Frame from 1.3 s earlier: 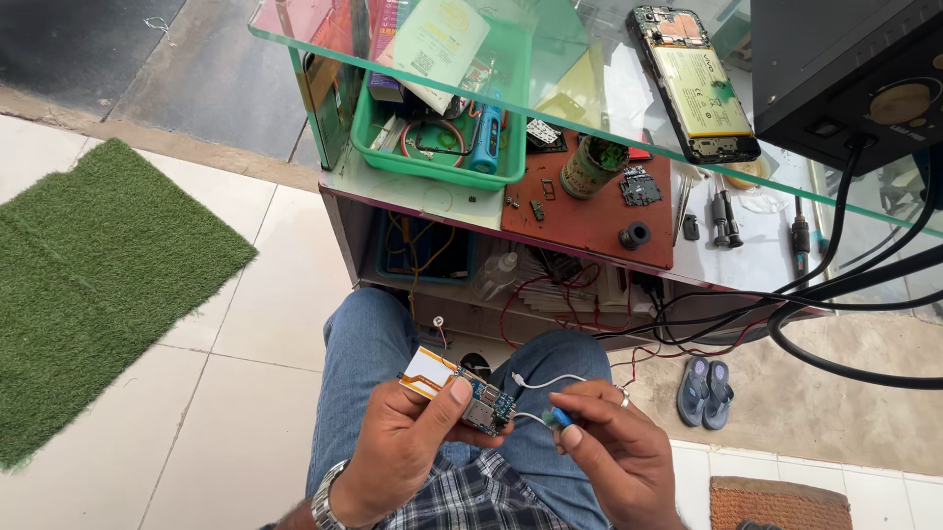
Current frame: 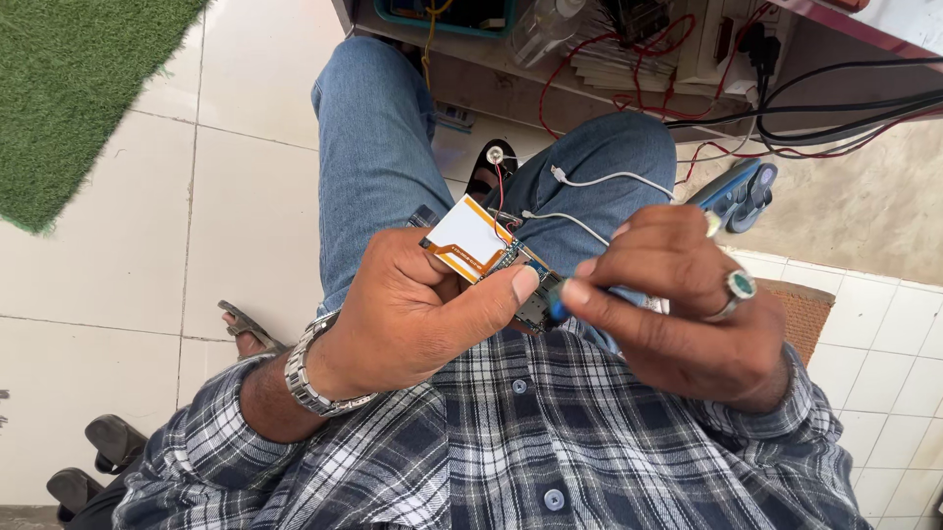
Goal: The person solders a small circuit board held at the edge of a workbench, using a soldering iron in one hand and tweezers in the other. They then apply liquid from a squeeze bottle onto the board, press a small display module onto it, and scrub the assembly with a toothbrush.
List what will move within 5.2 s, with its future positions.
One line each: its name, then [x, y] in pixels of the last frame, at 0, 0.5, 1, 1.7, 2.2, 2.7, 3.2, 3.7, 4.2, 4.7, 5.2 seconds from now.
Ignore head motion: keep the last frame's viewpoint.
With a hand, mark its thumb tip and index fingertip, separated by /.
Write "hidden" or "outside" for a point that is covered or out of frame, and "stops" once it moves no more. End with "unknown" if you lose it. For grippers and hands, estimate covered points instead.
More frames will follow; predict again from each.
small circuit board with white display module: [494, 262] [510, 259] [522, 257] [526, 251] [520, 251] [524, 251] [534, 270] [538, 277] [548, 268] [551, 272] [548, 278]
blue toothbrush: [656, 236] [688, 220] [671, 224] [681, 223] [648, 245] [675, 290] [634, 298] [656, 287] [652, 298] [649, 299] [639, 311]
left hand: [518, 289]/[526, 298] [534, 282]/[536, 296] [543, 281]/[539, 301] [548, 284]/[541, 302] [539, 276]/[532, 301] [542, 278]/[518, 308] [557, 297]/[539, 317] [565, 303]/[547, 325] [577, 298]/[555, 319] [574, 298]/[563, 317] [577, 317]/[558, 318]
right hand: [582, 304]/[574, 289] [592, 293]/[598, 283] [602, 338]/[593, 307] [590, 333]/[596, 311] [643, 237]/[654, 223] [679, 284]/[659, 256] [644, 247]/[653, 248] [659, 243]/[672, 249] [666, 256]/[678, 262] [665, 260]/[679, 266] [644, 278]/[676, 280]

